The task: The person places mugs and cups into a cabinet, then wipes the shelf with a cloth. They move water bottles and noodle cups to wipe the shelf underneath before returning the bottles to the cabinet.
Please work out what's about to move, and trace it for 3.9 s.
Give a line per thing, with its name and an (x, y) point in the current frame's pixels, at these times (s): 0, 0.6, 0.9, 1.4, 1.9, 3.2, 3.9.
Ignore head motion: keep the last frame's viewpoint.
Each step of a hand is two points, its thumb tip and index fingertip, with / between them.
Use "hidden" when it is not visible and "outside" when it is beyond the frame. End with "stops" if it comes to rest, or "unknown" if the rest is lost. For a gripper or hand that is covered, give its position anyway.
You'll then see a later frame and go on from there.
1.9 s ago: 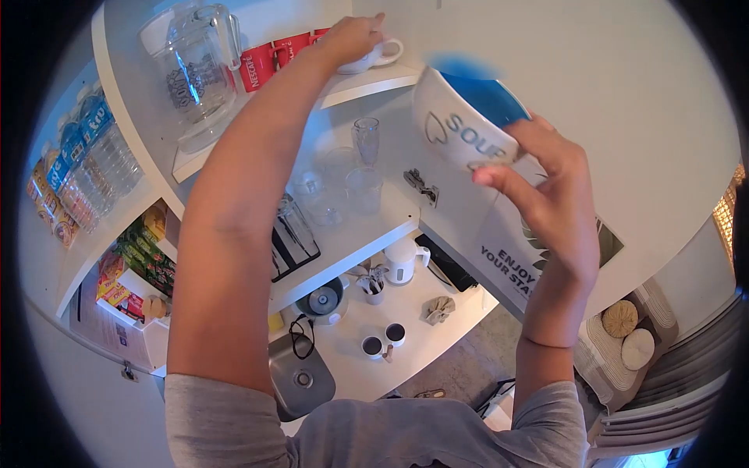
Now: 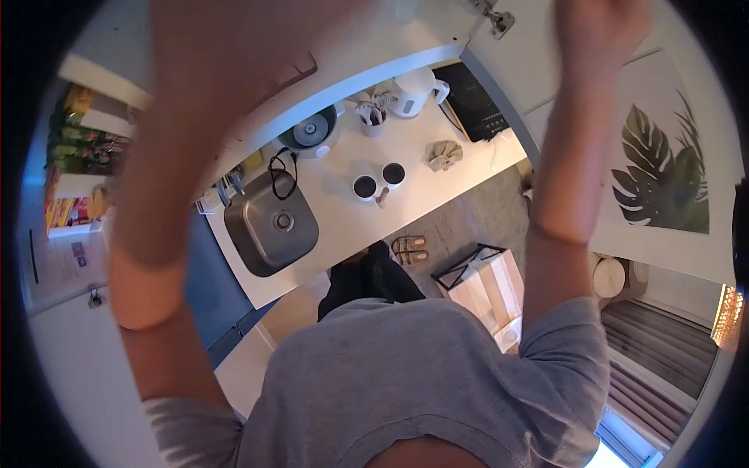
white mug with wooden handle: (365, 188) (364, 186) (348, 208) hidden hidden hidden hidden
white mug with wooden handle: (393, 175) (397, 173) (417, 183) hidden hidden hidden hidden
left hand: (373, 27)/outside (361, 201)/(366, 199) (346, 223)/(349, 217) unknown
right hand: outside (385, 185)/(390, 186) (425, 188)/(435, 175) unknown

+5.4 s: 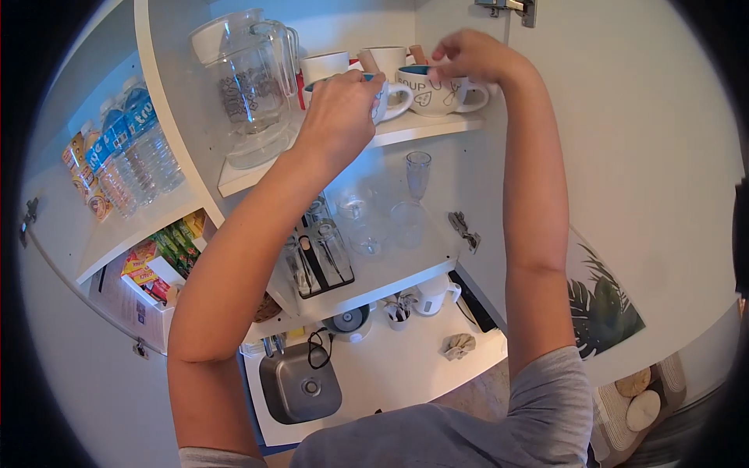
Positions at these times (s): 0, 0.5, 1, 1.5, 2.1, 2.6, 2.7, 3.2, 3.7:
white SOUP cup with blue interior: (357, 101) (359, 99) (355, 99) (351, 104) (340, 107) (340, 107) (340, 107) hidden hidden
white mug with wooden handle: (385, 62) (385, 62) (385, 54) (362, 53) hidden hidden hidden hidden hidden
white cabinet door with leaf poster: (626, 187) (626, 187) (626, 187) (626, 187) (581, 214) (563, 269) (522, 283) (315, 220) (308, 204)
left hand: (369, 99)/(380, 78) (370, 102)/(382, 77) (368, 117)/(381, 78) (365, 121)/(380, 84) (213, 361)/(200, 342) (185, 311)/(164, 280) (191, 308)/(175, 274) (201, 307)/(191, 280) (200, 304)/(188, 280)
right hand: (436, 73)/(436, 61) (449, 93)/(444, 85) (412, 48)/(406, 40) (386, 31)/(389, 26) (659, 342)/(665, 332) (532, 416)/(562, 403) (438, 408)/(488, 393) (254, 286)/(260, 261) (251, 274)/(259, 241)

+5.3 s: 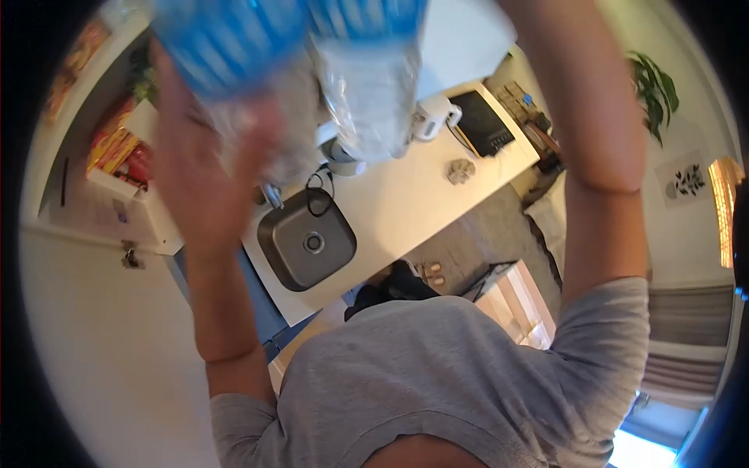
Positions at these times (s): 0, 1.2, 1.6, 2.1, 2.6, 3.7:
beige cloth: (459, 172) (459, 172) (453, 187) (448, 165) outside (422, 49)
water bottle with blue label: (252, 88) (395, 195) stops
water bottle with blue label: (369, 70) (410, 193) stops
left hand: (273, 105)/(188, 46) (400, 205)/(388, 175) (398, 195)/(392, 176) unknown
right hand: (152, 32)/outside (422, 168)/(422, 167) (452, 188)/(454, 185) unknown

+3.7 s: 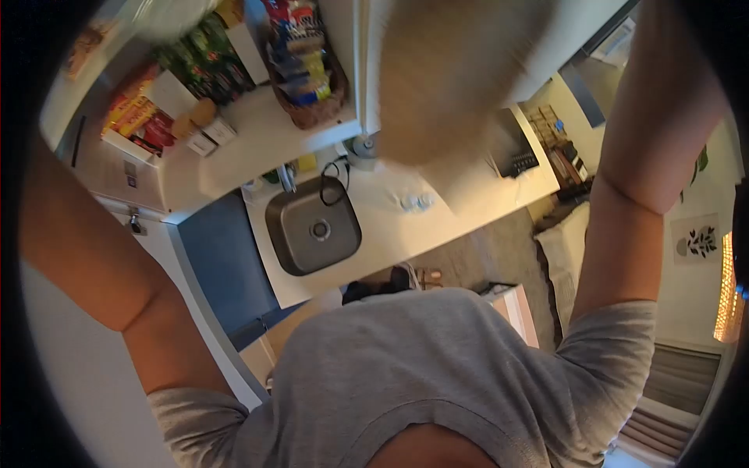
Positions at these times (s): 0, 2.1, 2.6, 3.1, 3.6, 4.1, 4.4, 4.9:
beige cloth: (456, 76) hidden outside (574, 223) (424, 256) (407, 250) (411, 260) outside
water bottle with blue label: (158, 18) (393, 216) stops
water bottle with blue label: hidden hidden (126, 13) (153, 171) (389, 249) (386, 237) (384, 238) (385, 229)
water bottle with blue label: hidden hidden outside (512, 115) (424, 246) (403, 235) stops

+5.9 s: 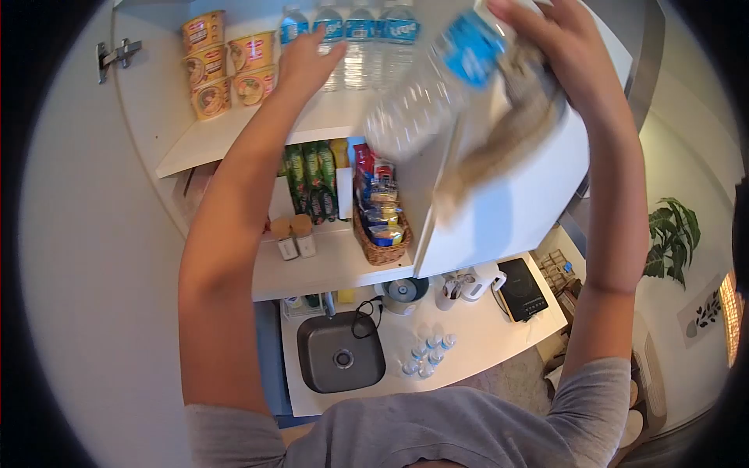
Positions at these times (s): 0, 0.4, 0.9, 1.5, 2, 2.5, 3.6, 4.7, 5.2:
beige cloth: (509, 135) (570, 360) (574, 323) (498, 374) (477, 360) (480, 359) (343, 56) hidden hidden
water bottle with blue label: (439, 84) (551, 335) (566, 307) (500, 355) (480, 346) (484, 344) (475, 346) stops
water bottle with blue label: (400, 44) (418, 55) (459, 249) (466, 365) (462, 351) stops
left hand: (345, 47)/(322, 24) (408, 14)/(383, 3) outside (480, 364)/(487, 349) (469, 354)/(473, 352) (472, 353)/(479, 343) (306, 64)/(306, 47) unknown
right hand: (495, 12)/(499, 6) (555, 340)/(565, 318) (557, 319)/(561, 294) (497, 357)/(502, 349) (478, 346)/(484, 342) (477, 347)/(489, 341) outside unknown

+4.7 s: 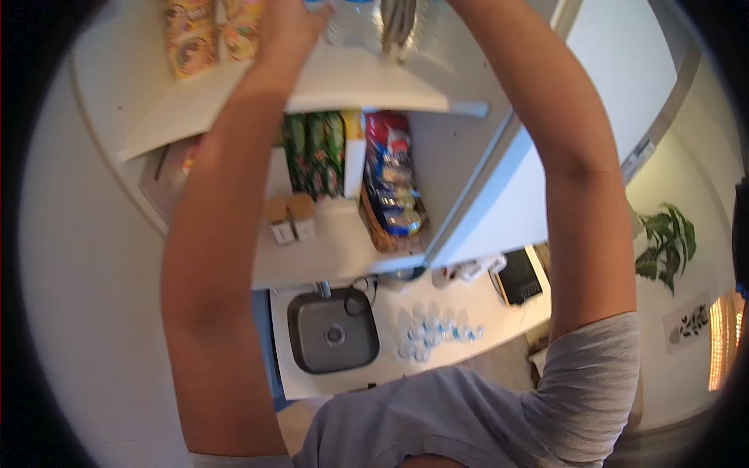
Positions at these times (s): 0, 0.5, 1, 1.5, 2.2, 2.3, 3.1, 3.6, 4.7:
beige cloth: hidden hidden hidden (499, 304) (451, 307) (452, 308) (517, 275) (392, 21) (390, 15)
water bottle with blue label: hidden hidden hidden (495, 296) (451, 300) (451, 301) (453, 309) (456, 320) (456, 320)
water bottle with blue label: hidden hidden hidden hidden hidden hidden (648, 104) outside (143, 22)
water bottle with blue label: (428, 29) (428, 29) (428, 29) (428, 29) (428, 29) (428, 29) (428, 29) hidden outside

